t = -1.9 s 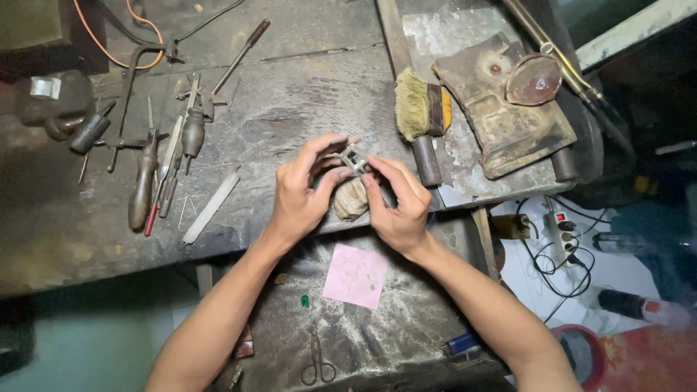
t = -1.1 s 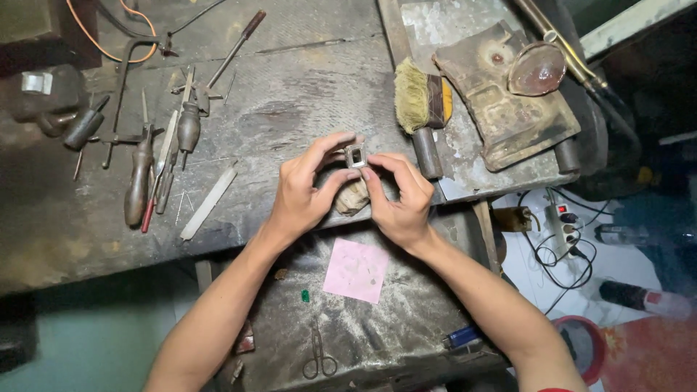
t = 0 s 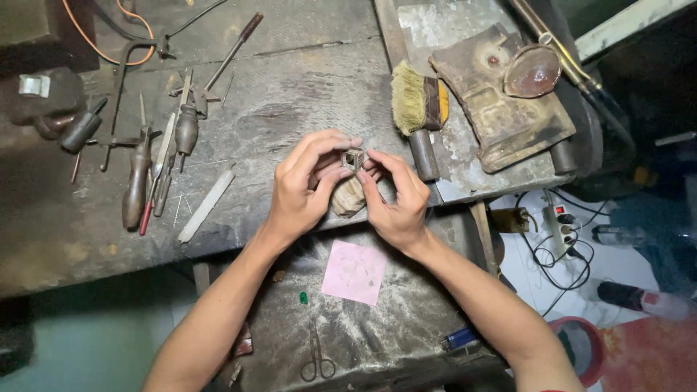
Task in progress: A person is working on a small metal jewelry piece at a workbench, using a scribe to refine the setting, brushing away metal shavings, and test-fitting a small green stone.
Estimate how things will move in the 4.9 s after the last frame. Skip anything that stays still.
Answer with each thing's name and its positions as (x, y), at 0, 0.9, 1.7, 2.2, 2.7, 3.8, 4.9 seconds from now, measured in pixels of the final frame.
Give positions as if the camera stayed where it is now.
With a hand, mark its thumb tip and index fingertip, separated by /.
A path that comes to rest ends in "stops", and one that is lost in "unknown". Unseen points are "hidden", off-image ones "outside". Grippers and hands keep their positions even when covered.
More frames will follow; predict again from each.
silver ring with rectangular setting: (353, 160) (348, 160) (337, 154) (337, 151) (348, 166) (367, 176) (357, 171)
thin metal needle file: hidden (362, 163) (358, 167) (362, 170) (373, 156) (377, 173) (387, 177)
left hand: (350, 162)/(348, 144) (351, 167)/(343, 135) (351, 163)/(327, 159) (350, 160)/(332, 161) (356, 175)/(337, 160) (368, 185)/(368, 164) (367, 181)/(363, 164)
right hand: (363, 168)/(369, 151) (364, 168)/(367, 154) (380, 178)/(368, 160) (384, 189)/(377, 166) (386, 183)/(378, 167) (393, 191)/(380, 179) (404, 194)/(397, 179)

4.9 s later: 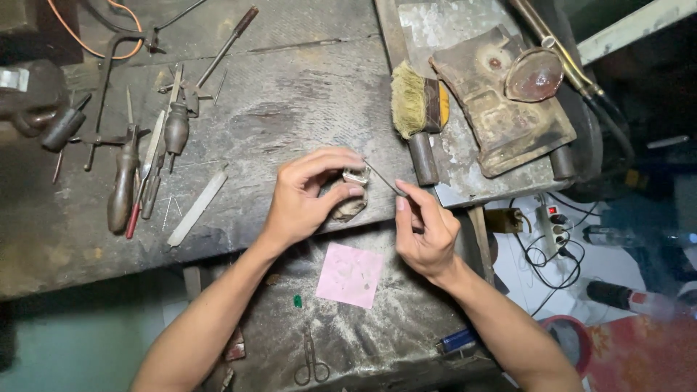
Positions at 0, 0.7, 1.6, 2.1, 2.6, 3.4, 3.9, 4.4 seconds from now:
left hand: (366, 186)/(362, 169) (367, 190)/(348, 140) (371, 186)/(364, 165) (365, 183)/(376, 170) (360, 188)/(373, 167) (360, 189)/(377, 171) stops
right hand: (403, 200)/(396, 184) (399, 198)/(389, 184) (395, 197)/(382, 188) (401, 190)/(386, 181) (400, 191)/(386, 186) (401, 206)/(385, 206) (414, 217)/(395, 216) (409, 212)/(391, 211)

